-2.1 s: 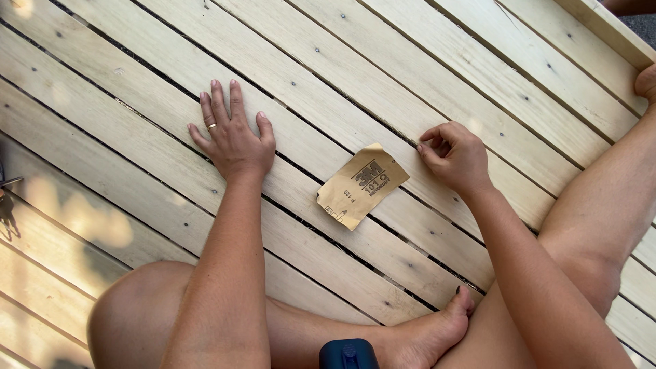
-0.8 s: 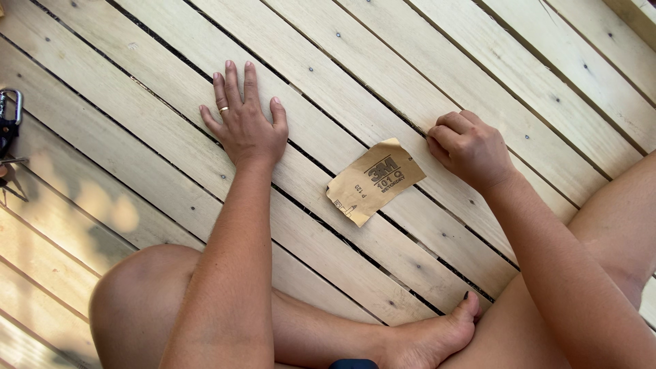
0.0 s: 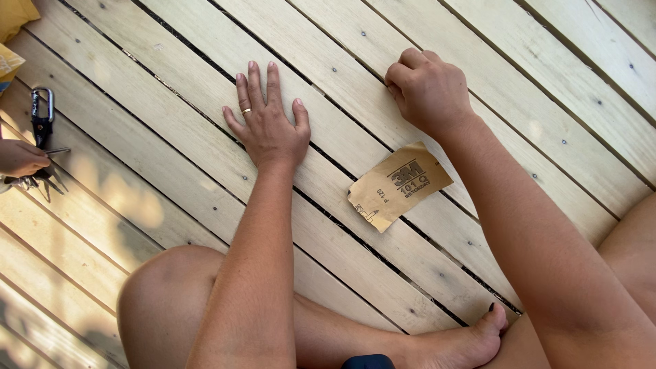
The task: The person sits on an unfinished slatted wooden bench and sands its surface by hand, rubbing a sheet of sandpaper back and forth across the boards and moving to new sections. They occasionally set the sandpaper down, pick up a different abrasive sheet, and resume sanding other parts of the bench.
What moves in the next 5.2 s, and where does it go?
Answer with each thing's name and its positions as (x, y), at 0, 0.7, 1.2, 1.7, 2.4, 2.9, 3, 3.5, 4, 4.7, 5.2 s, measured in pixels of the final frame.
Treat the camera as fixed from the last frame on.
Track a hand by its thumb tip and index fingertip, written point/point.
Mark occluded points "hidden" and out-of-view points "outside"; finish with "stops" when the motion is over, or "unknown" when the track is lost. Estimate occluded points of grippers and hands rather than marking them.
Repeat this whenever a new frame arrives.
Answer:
tan sandpaper sheet with black grit side: (400, 186) (400, 186) (400, 186) (385, 186) (380, 189) (378, 190) (377, 191) (378, 191) (378, 191) (378, 191) (384, 182)
left hand: (292, 107)/(270, 65) (293, 108)/(271, 66) (294, 107)/(272, 64) (309, 96)/(309, 59) (336, 63)/(306, 20) (331, 61)/(306, 28) (327, 62)/(307, 33) (331, 63)/(307, 32) (327, 61)/(304, 23) (336, 68)/(319, 42) (314, 126)/(294, 90)
right hand: (394, 79)/(397, 81) (399, 66)/(404, 65) (423, 113)/(414, 111) (374, 191)/(394, 145) (367, 197)/(386, 152) (365, 197)/(384, 152) (365, 198)/(385, 153) (365, 197)/(385, 152) (365, 198)/(383, 153) (367, 196)/(382, 156) (380, 198)/(393, 160)

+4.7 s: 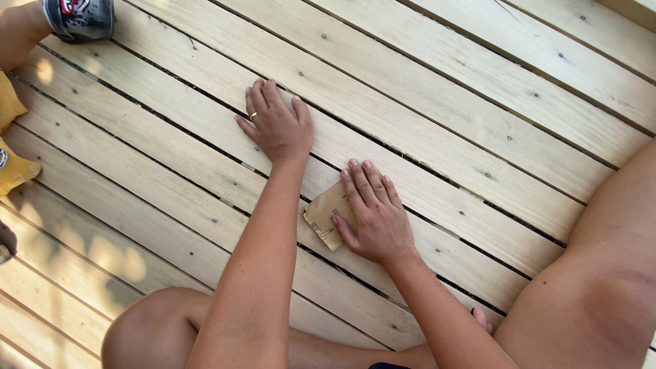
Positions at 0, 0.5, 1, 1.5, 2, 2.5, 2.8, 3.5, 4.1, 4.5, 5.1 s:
tan sandpaper sheet with black grit side: (346, 207) (351, 196) (293, 101) (406, 210) (345, 148) (416, 88) (396, 152) (354, 112) (342, 101) (335, 100) (372, 121)
left hand: (293, 99)/(274, 79) (281, 156)/(256, 126) (275, 158)/(260, 130) (274, 162)/(253, 132) stops
right hand: (339, 214)/(346, 173) (351, 213)/(356, 175) (291, 123)/(302, 82) (390, 227)/(410, 182) (351, 189)/(368, 141) (401, 126)/(405, 101) (396, 173)/(381, 146) (363, 131)/(365, 131) (343, 130)/(332, 114) (337, 124)/(333, 114) (370, 146)/(366, 133)

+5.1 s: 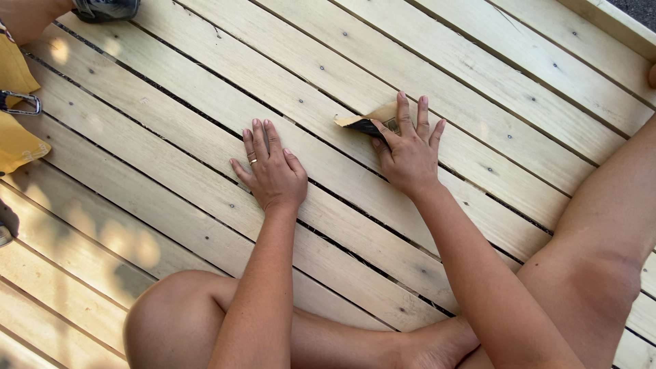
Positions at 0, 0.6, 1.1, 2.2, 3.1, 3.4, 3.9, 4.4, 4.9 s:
tan sandpaper sheet with black grit side: (378, 120) (436, 161) (436, 159) (477, 197) (382, 148) (483, 219) (400, 152) (407, 167) (467, 218)
left hand: (284, 156)/(266, 122) (283, 153)/(263, 120) (393, 207)/(384, 165) (369, 176)/(350, 137) (365, 174)/(345, 136) (364, 178)/(345, 140) (357, 175)/(344, 140) stops
right hand: (377, 143)/(373, 131) (430, 177)/(429, 161) (432, 174)/(435, 158) (467, 215)/(462, 192) (379, 175)/(391, 140) (464, 235)/(479, 199) (400, 180)/(403, 142) (407, 190)/(410, 160) (448, 234)/(459, 202)

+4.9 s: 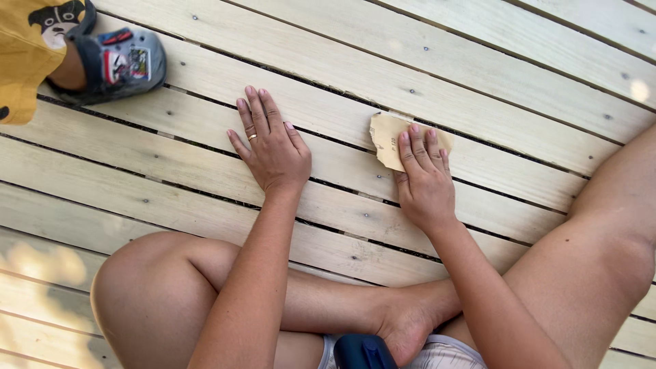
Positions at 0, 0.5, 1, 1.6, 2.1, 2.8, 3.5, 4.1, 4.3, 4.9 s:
tan sandpaper sheet with black grit side: (408, 141) (363, 123) (272, 59) (317, 81) (399, 181) (396, 181) (395, 169) (351, 59) (374, 175) (347, 98)
right hand: (393, 163)/(396, 127) (361, 150)/(354, 112) (282, 91)/(271, 52) (320, 112)/(312, 72) (393, 199)/(389, 162) (387, 200)/(385, 162) (385, 191)/(385, 154) (346, 91)/(346, 53) (372, 194)/(366, 157) (345, 128)/(343, 89)

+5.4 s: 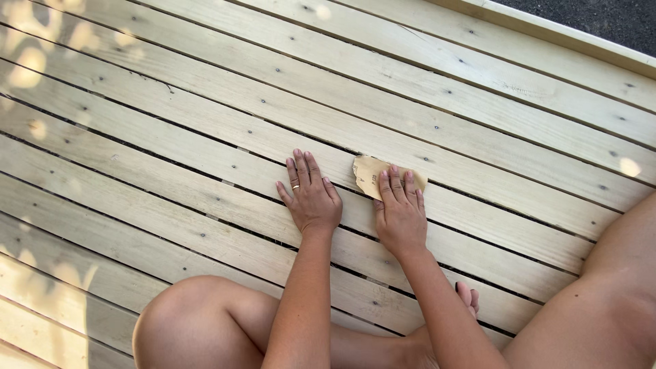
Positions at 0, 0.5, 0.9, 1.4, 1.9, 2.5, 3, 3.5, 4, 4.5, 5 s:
tan sandpaper sheet with black grit side: (387, 179) (356, 146) (335, 132) (255, 166) (231, 158) (153, 168) (81, 146) (147, 159) (209, 181) (116, 121) (272, 205)
left hand: (324, 181)/(305, 153) (343, 171)/(318, 145) (307, 157)/(290, 131) (218, 193)/(186, 180) (195, 191)/(175, 183) (122, 243)/(80, 239) (124, 244)/(83, 238) (125, 243)/(82, 238) (127, 240)/(84, 234) (125, 242)/(83, 236) (165, 226)/(131, 218)
right hand: (377, 201)/(381, 173) (350, 172)/(342, 146) (327, 150)/(321, 130) (250, 193)/(238, 172) (231, 184)/(211, 161) (161, 191)/(135, 176) (91, 170)/(68, 153) (152, 185)/(132, 166) (210, 205)/(189, 184) (121, 148)/(109, 131) (267, 228)/(249, 205)

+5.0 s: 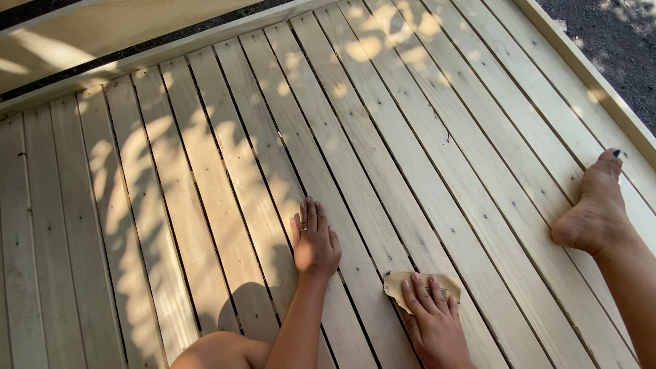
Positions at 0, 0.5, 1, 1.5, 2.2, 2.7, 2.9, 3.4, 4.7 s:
tan sandpaper sheet with black grit side: (421, 290) (357, 150) (406, 232) (432, 242) (396, 150) (368, 188) (339, 133) (339, 199) (426, 122)
left hand: (329, 228)/(315, 202) (326, 235)/(316, 209) (327, 237)/(316, 211) (325, 234)/(315, 209) (324, 238)/(315, 210) (326, 239)/(315, 210) (325, 238)/(315, 210) (318, 234)/(295, 209) (422, 79)/(413, 77)
right hand: (402, 303)/(400, 271) (345, 170)/(346, 147) (391, 253)/(388, 224) (411, 260)/(413, 232) (381, 167)/(382, 145) (354, 207)/(353, 183) (324, 153)/(323, 132) (329, 221)/(324, 199) (474, 87)/(434, 91)

